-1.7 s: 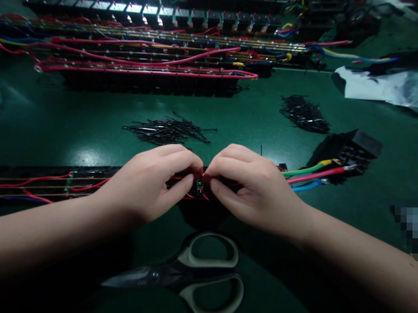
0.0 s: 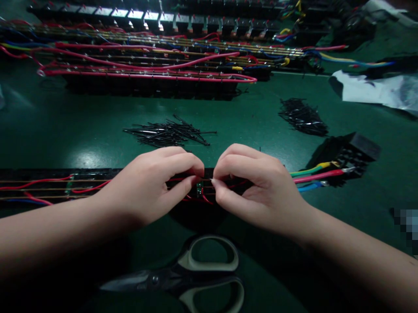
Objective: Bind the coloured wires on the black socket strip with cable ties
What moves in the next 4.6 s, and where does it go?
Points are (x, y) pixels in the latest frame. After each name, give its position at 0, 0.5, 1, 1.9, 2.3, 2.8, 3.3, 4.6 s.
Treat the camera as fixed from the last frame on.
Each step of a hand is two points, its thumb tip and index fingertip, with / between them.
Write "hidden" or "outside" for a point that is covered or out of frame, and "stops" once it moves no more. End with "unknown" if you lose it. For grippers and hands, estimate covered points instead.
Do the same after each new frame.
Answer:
black cable tie: (208, 179) (207, 179) (201, 172) (196, 170) (194, 165) (187, 161) (187, 160) (195, 156)
left hand: (193, 173)/(200, 178) (189, 172)/(198, 178) (191, 169)/(198, 175) (191, 162)/(190, 167) (192, 168)/(193, 171) (191, 164)/(190, 169) (191, 164)/(190, 168) (190, 168)/(194, 142)
right hand: (219, 178)/(221, 193) (219, 176)/(220, 189) (214, 174)/(206, 179) (212, 175)/(200, 180) (212, 175)/(200, 179) (211, 176)/(199, 178) (212, 176)/(199, 180) (207, 179)/(193, 181)

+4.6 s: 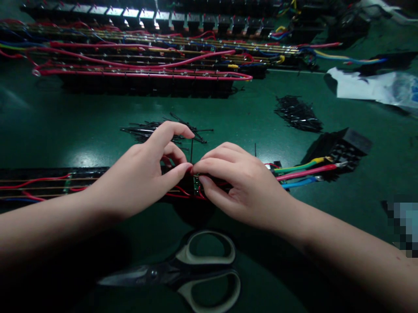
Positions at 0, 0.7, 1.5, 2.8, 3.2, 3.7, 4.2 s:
black cable tie: hidden hidden hidden hidden hidden (166, 142) (182, 157)
left hand: (187, 165)/(191, 140) (185, 164)/(188, 146) (183, 166)/(190, 158) (165, 148)/(167, 149) (162, 148)/(170, 143) (163, 142)/(171, 140) (183, 149)/(178, 142)
right hand: (204, 175)/(191, 178) (204, 175)/(193, 180) (202, 175)/(194, 181) (206, 174)/(196, 179) (206, 174)/(195, 178) (206, 174)/(196, 180) (207, 171)/(198, 173)

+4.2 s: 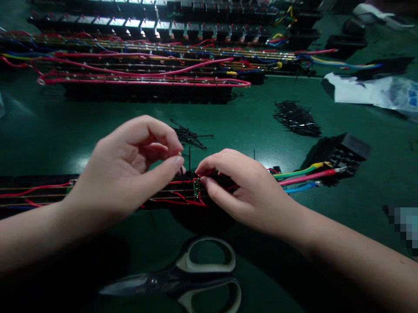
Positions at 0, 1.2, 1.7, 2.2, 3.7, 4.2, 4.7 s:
black cable tie: (182, 164) (199, 178) (203, 170) (211, 163) (213, 165) (207, 169) (201, 182)
left hand: (182, 156)/(177, 150) (195, 176)/(198, 178) (194, 180)/(198, 173) (195, 182)/(199, 173) (178, 181)/(201, 176) (187, 180)/(201, 178) (182, 183)/(193, 187)
right hand: (206, 178)/(197, 179) (208, 182)/(202, 186) (203, 174)/(204, 170) (214, 155)/(220, 153) (215, 157)/(220, 154) (213, 167)/(209, 170) (213, 177)/(201, 182)

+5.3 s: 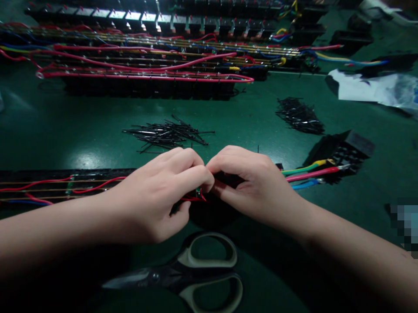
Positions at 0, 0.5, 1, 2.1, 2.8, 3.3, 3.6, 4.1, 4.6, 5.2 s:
left hand: (181, 193)/(205, 192) (189, 188)/(204, 190) (198, 191)/(201, 190) (199, 184)/(195, 195) (199, 183)/(194, 193) (197, 182)/(189, 191) (198, 182)/(189, 190) (197, 182)/(191, 189) (197, 183)/(192, 189) (199, 186)/(191, 193)
right hand: (210, 177)/(206, 186) (208, 175)/(206, 182) (209, 179)/(205, 182) (205, 180)/(197, 181) (208, 180)/(204, 182) (209, 180)/(204, 181) (209, 181)/(203, 182) (210, 180)/(204, 183) (209, 180)/(204, 181) (209, 181)/(208, 184)

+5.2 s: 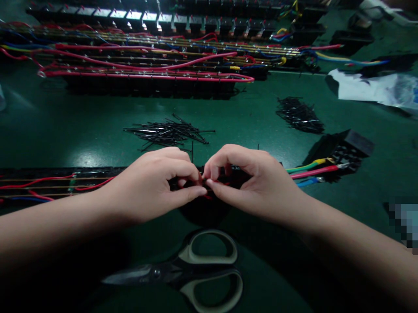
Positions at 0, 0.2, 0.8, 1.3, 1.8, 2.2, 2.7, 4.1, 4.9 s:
black cable tie: (204, 183) (204, 183) (204, 183) (204, 183) (205, 183) (204, 182) (205, 183) (206, 183) (208, 195)
left hand: (201, 184)/(192, 191) (201, 184)/(192, 190) (200, 182)/(193, 190) (200, 181)/(194, 189) (199, 180)/(195, 189) (199, 178)/(193, 188) (199, 177)/(195, 185) (199, 181)/(194, 187) (200, 189)/(201, 200)
right hand: (210, 179)/(209, 182) (210, 179)/(214, 185) (211, 179)/(220, 186) (210, 182)/(215, 187) (211, 179)/(210, 181) (211, 179)/(212, 183) (213, 180)/(213, 186) (215, 179)/(228, 183) (216, 190)/(205, 185)

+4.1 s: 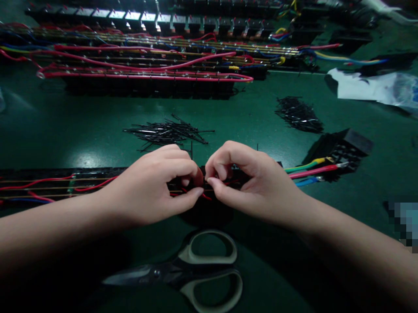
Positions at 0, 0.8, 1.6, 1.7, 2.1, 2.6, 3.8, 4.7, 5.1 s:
black cable tie: (205, 183) (207, 195) (199, 197) (200, 197) (198, 199) (198, 202) (197, 203) (196, 204) (193, 199)
left hand: (198, 181)/(194, 187) (200, 190)/(200, 200) (193, 216)/(207, 211) (193, 216)/(206, 212) (192, 226)/(210, 217) (201, 239)/(210, 225) (198, 241)/(213, 223) (187, 269)/(205, 237) (169, 259)/(201, 247)
right hand: (214, 179)/(227, 183) (215, 190)/(204, 185) (195, 199)/(197, 198) (198, 197)/(197, 200) (200, 194)/(198, 200) (201, 193)/(197, 197) (198, 195)/(193, 193) (200, 192)/(195, 194) (198, 198)/(193, 196)

